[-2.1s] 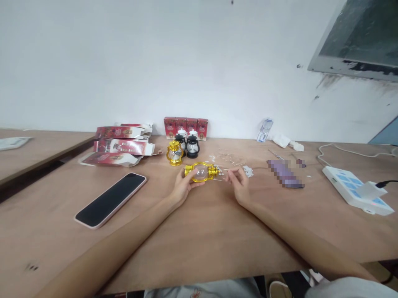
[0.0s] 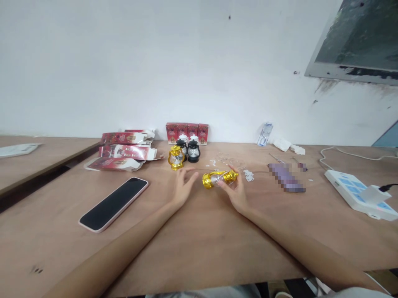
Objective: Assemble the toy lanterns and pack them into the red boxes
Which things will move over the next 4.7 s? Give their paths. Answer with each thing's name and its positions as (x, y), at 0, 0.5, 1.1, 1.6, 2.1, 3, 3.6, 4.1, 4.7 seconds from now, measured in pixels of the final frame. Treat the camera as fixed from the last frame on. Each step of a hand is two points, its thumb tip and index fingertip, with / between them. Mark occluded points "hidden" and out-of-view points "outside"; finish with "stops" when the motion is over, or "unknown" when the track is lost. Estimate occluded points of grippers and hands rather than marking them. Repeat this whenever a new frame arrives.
red cardboard lantern box: (116, 164) (116, 164) (116, 164) (116, 164) (113, 165) (187, 185) (190, 186) stops
left hand: (196, 174)/(195, 170) (180, 169)/(181, 162) (178, 167)/(178, 161) (158, 166)/(154, 156) (135, 161)/(130, 161) (196, 194)/(196, 195) (196, 195)/(201, 183) (197, 199)/(195, 203) (197, 197)/(201, 198)
right hand: (220, 181)/(229, 165) (221, 179)/(229, 166) (223, 180)/(228, 167) (223, 181)/(228, 167) (225, 183)/(230, 168) (206, 208)/(201, 198) (210, 201)/(203, 187) (213, 197)/(206, 186) (216, 198)/(208, 185)

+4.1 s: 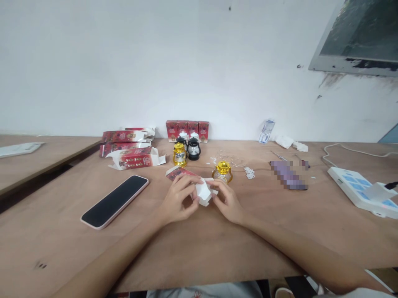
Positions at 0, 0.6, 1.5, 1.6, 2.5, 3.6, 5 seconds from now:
left hand: (197, 197)/(195, 200) (197, 195)/(201, 195) (201, 197)/(210, 193) (199, 196)/(210, 196) (203, 198)/(202, 187) (207, 204)/(209, 194) (196, 188)/(187, 169)
right hand: (213, 195)/(206, 184) (216, 195)/(208, 183) (208, 200)/(207, 186) (208, 201)/(206, 191) (219, 197)/(211, 183) (207, 199)/(211, 188) (219, 181)/(225, 161)

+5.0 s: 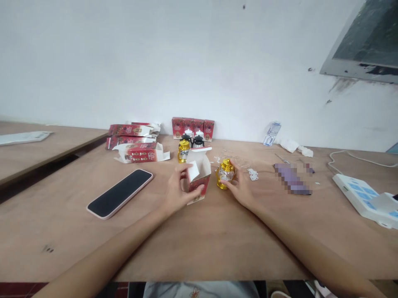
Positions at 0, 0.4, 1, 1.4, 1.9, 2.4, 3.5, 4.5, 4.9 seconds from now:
gold toy lantern: (225, 175) (228, 152) (201, 153) (201, 157) (199, 158) (201, 160) (209, 180) hidden hidden
red cardboard lantern box: (198, 180) (199, 179) (198, 186) (199, 186) (198, 187) (199, 186) (206, 191) stops
left hand: (200, 185)/(192, 166) (201, 185)/(196, 164) (203, 186)/(186, 166) (204, 187)/(186, 168) (203, 186)/(186, 166) (203, 186)/(186, 164) (208, 196)/(208, 169) (208, 195)/(208, 173) (207, 193)/(195, 167)
right hand: (222, 180)/(230, 161) (223, 168)/(239, 135) (203, 153)/(212, 124) (195, 163)/(206, 134) (199, 165)/(196, 158) (201, 169)/(198, 147) (229, 173)/(211, 171) (208, 177)/(197, 160) (207, 175)/(194, 168)

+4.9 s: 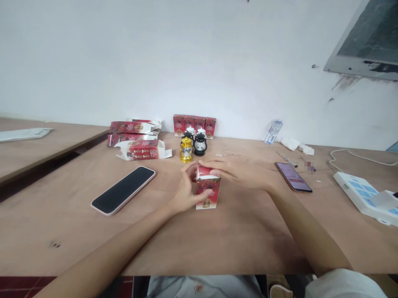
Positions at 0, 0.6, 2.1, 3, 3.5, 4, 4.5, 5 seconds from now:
gold toy lantern: (187, 149) (187, 149) (186, 151) (200, 178) (203, 180) (207, 187) (209, 191) (211, 191)
red cardboard lantern box: (208, 190) (213, 184) (220, 130) stops
left hand: (211, 190)/(198, 164) (212, 206)/(208, 176) unknown
right hand: (211, 172)/(197, 165) (216, 185)/(202, 159) (191, 148)/(178, 146) (225, 178)/(220, 171) (230, 172)/(228, 174) (223, 188)/(219, 187) (220, 189)/(218, 188) (227, 174)/(227, 173)

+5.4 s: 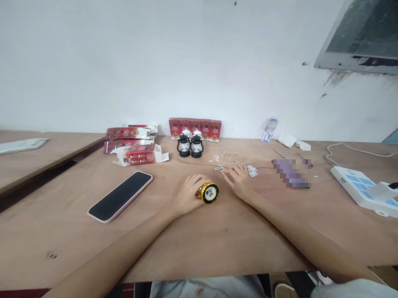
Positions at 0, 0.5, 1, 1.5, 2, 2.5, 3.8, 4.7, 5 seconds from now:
small white battery cover: hidden hidden hidden hidden hidden hidden (219, 184) (212, 192) (211, 192)
silver button battery: (222, 172) (212, 190) hidden hidden hidden hidden hidden hidden hidden
silver button battery: hidden hidden hidden (225, 171) (210, 192) hidden hidden hidden hidden
right hand: (224, 173)/(223, 175) (215, 191)/(214, 192) (224, 172)/(225, 171) (226, 170)/(224, 172) (214, 191)/(212, 192) (210, 189)/(216, 182) (220, 189)/(220, 186) (213, 199)/(211, 200) (212, 198)/(212, 198)

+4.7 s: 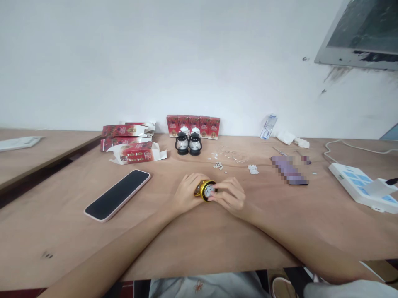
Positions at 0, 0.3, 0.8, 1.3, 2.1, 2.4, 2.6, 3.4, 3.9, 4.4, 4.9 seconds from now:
gold toy lantern: (206, 190) (206, 190) (207, 189) (206, 190) (206, 192) (203, 191) (202, 187) (200, 188) (206, 191) (206, 192) (202, 180)
small white battery cover: (210, 190) (210, 191) (210, 189) (210, 190) (210, 192) (207, 192) (207, 186) (206, 184) (210, 189) (210, 189) (203, 179)
left hand: (212, 195)/(209, 183) (211, 195)/(209, 183) (212, 194)/(209, 184) (212, 194)/(208, 184) (212, 196)/(207, 187) (208, 193)/(205, 186) (206, 191)/(205, 185) (203, 195)/(205, 186) (204, 200)/(207, 190) (204, 200)/(208, 187) (202, 187)/(200, 171)
right hand: (212, 197)/(210, 198) (211, 197)/(210, 196) (213, 194)/(210, 195) (213, 193)/(211, 194) (212, 194)/(213, 198) (211, 192)/(211, 196) (213, 191)/(208, 191) (216, 196)/(208, 192) (217, 194)/(213, 194) (222, 202)/(211, 195) (226, 170)/(223, 162)

